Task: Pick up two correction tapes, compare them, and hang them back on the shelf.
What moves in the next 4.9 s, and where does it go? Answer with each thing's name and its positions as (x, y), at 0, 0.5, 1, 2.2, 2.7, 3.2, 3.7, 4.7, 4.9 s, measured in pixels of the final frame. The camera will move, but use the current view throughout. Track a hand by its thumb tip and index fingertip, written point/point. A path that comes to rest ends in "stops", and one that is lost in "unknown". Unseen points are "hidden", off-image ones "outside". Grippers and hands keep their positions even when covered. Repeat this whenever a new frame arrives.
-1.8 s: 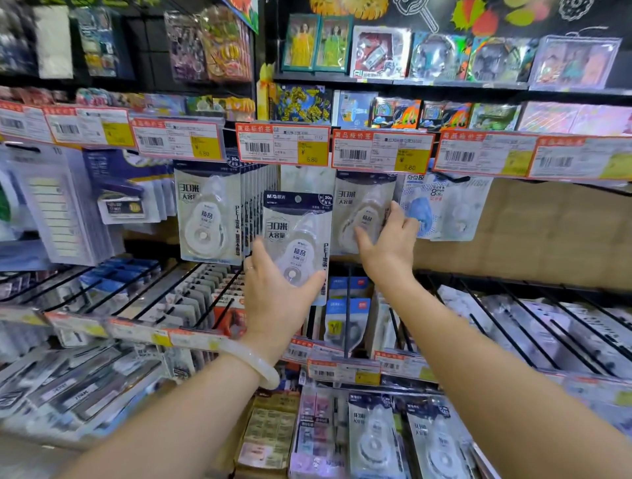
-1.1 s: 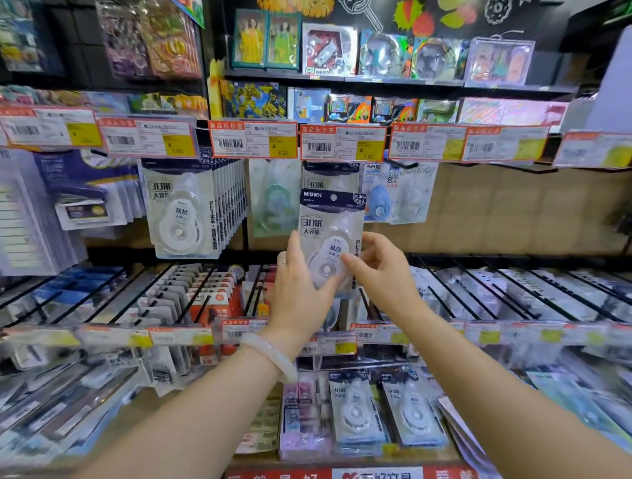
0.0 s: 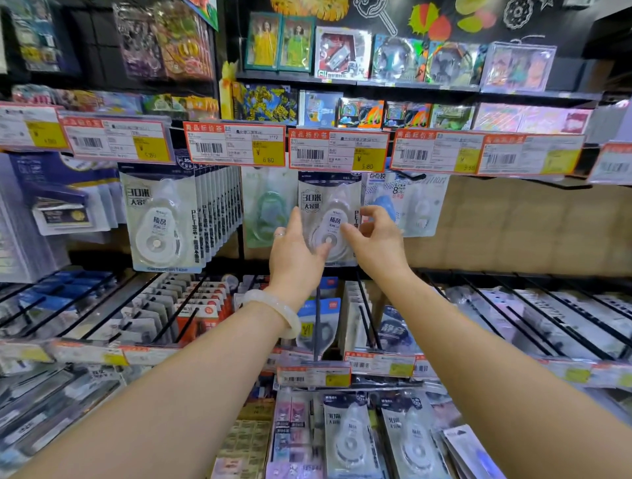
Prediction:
white correction tape pack: (350, 436) (350, 436) (350, 436) (350, 436) (351, 432) (345, 430) (337, 421) (287, 391) (286, 331)
white correction tape pack: (414, 437) (414, 437) (414, 437) (414, 437) (409, 431) (408, 425) (414, 421) (376, 456) (376, 389)
left hand: (331, 235)/(295, 200) (326, 225)/(293, 194) (320, 249)/(289, 206) (336, 474)/(339, 447) (371, 448)/(335, 425) (380, 441)/(328, 433) (365, 437)/(325, 433) (319, 458)/(246, 394) (321, 390)/(239, 332)
right hand: (346, 216)/(359, 202) (338, 208)/(347, 201) (336, 232)/(351, 215) outside/(408, 454) (393, 445)/(421, 421) (385, 443)/(428, 417) (391, 433)/(431, 416) (334, 456)/(400, 412) (326, 390)/(396, 348)

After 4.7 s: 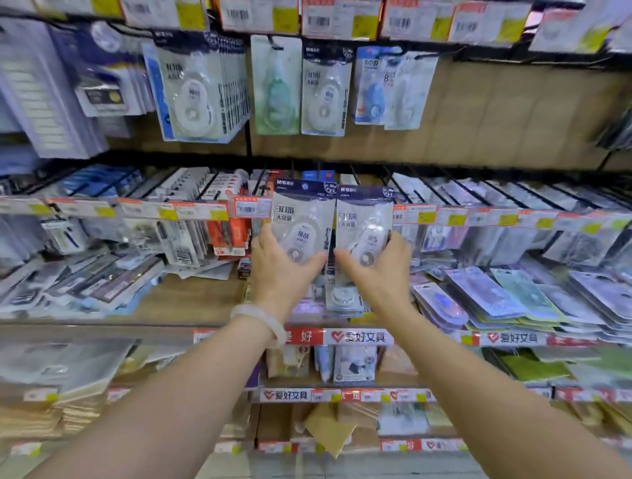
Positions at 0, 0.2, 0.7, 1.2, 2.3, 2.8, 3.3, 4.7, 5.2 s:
white correction tape pack: (301, 228) (300, 179) (275, 114) (271, 111) (302, 130) (338, 117) (330, 103) (328, 97) (326, 99)
white correction tape pack: (363, 231) (365, 183) (348, 101) (339, 90) (342, 41) (342, 41) hidden hidden hidden
left hand: (326, 251)/(274, 222) (328, 203)/(269, 173) (306, 135)/(238, 103) (299, 131)/(240, 105) (323, 156)/(269, 127) (343, 149)/(309, 112) (333, 126)/(301, 91) (325, 122)/(296, 93) (324, 181)/(313, 138)
right hand: (336, 249)/(380, 233) (331, 204)/(380, 187) (318, 124)/(368, 103) (308, 115)/(359, 79) (311, 138)/(323, 129) (345, 126)/(354, 103) (336, 106)/(355, 81) (333, 101)/(348, 83) (341, 174)/(344, 135)

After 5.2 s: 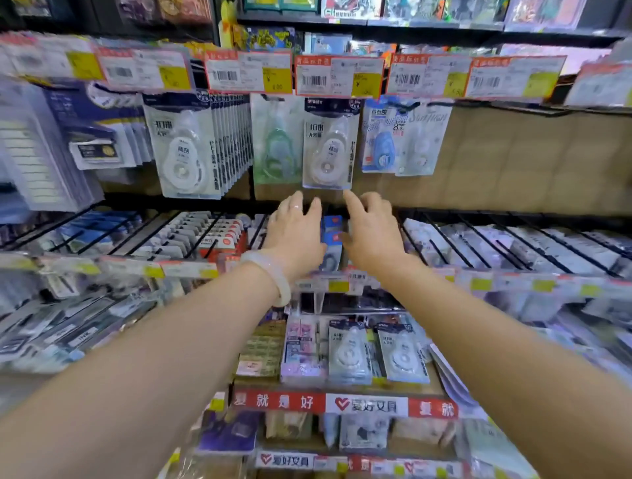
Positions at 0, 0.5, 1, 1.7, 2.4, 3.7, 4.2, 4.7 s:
white correction tape pack: (349, 350) (349, 350) (349, 350) (347, 345) (344, 334) (280, 190) (269, 164) (268, 167)
white correction tape pack: (402, 353) (402, 353) (402, 353) (401, 344) (391, 337) (361, 195) (339, 154) (335, 152)
left hand: (324, 239)/(313, 192) (336, 359)/(347, 319) (343, 362)/(350, 334) (369, 351)/(332, 355) (357, 352)/(322, 333) (310, 220)/(236, 180) (298, 191)/(230, 158) (296, 192)/(229, 160)
right hand: (344, 231)/(348, 189) (370, 364)/(368, 326) (394, 375)/(397, 348) (383, 351)/(419, 343) (372, 349)/(410, 339) (324, 220)/(383, 192) (311, 170)/(371, 124) (305, 174)/(363, 131)

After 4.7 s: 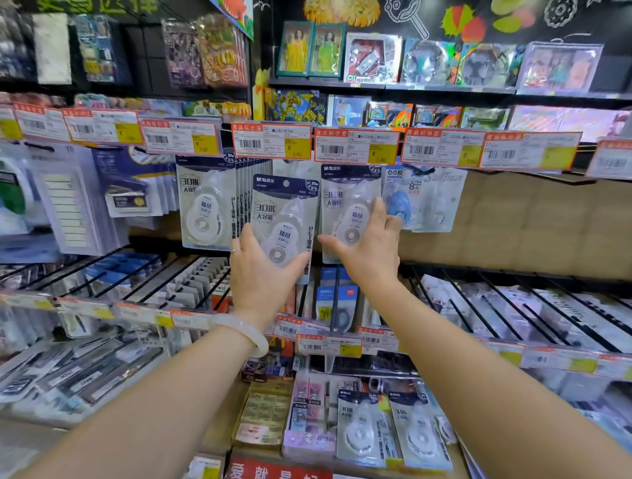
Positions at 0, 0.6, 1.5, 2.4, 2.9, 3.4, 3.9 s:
white correction tape pack: (283, 226) (286, 238) (350, 255) (350, 213) (349, 207) (348, 208) (344, 218)
white correction tape pack: (351, 212) (348, 206) (345, 186) hidden hidden hidden hidden
left hand: (310, 250)/(247, 217) (310, 264)/(249, 230) (347, 280)/(330, 248) (345, 239)/(310, 207) (345, 226)/(315, 200) (345, 243)/(308, 210) (337, 326)/(335, 295)
right hand: (320, 232)/(379, 192) (346, 223)/(379, 191) (358, 263)/(372, 236) (358, 222)/(382, 194) (354, 212)/(373, 191) (360, 222)/(381, 200) (359, 320)/(365, 301)

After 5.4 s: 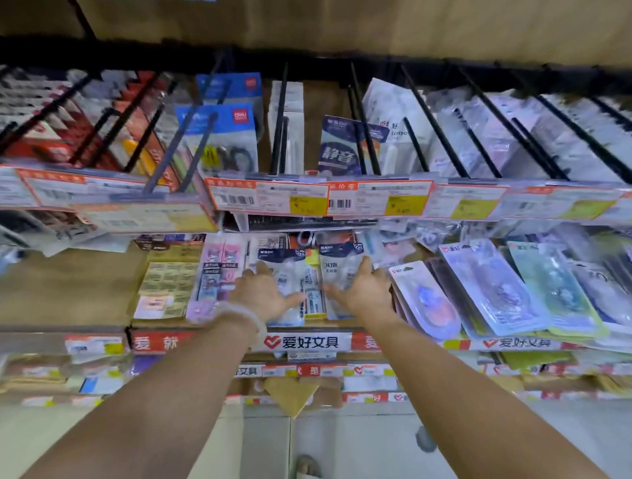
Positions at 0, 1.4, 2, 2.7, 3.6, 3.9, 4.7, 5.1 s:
white correction tape pack: (282, 281) (235, 298) (8, 330) hidden outside outside outside outside
white correction tape pack: (344, 276) (316, 303) (135, 338) hidden outside outside outside outside
left hand: (305, 292)/(260, 266) (254, 335)/(208, 288) (80, 398)/outside unknown
right hand: (321, 283)/(366, 261) (283, 328)/(333, 313) (78, 393)/(182, 329) outside outside outside outside outside

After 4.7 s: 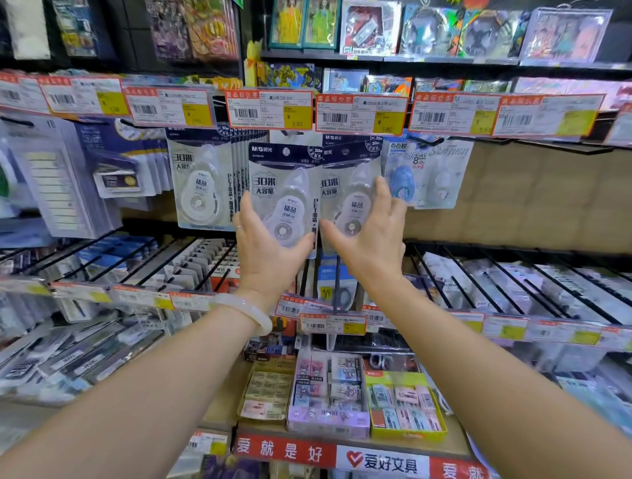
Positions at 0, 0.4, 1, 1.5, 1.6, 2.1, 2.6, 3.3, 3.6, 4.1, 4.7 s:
white correction tape pack: (284, 198) (285, 194) (286, 195) (277, 200) (277, 202) (318, 209) (352, 190) stops
white correction tape pack: (351, 192) (352, 188) (354, 189) (352, 185) (352, 184) (360, 158) hidden hidden hidden hidden hidden
left hand: (312, 231)/(245, 189) (313, 227)/(247, 187) (312, 229)/(246, 187) (305, 228)/(239, 192) (305, 231)/(240, 195) (342, 242)/(282, 202) (354, 219)/(309, 172) (350, 220)/(310, 181) (343, 224)/(317, 183) (349, 248)/(305, 200) (414, 410)/(412, 347)
right hand: (323, 218)/(379, 173) (322, 201)/(385, 161) (321, 201)/(386, 165) (325, 199)/(382, 162) (328, 200)/(382, 161) (326, 228)/(350, 203) (362, 199)/(385, 172) (361, 200)/(383, 175) (361, 200)/(383, 174) (360, 225)/(386, 191) (436, 422)/(441, 383)

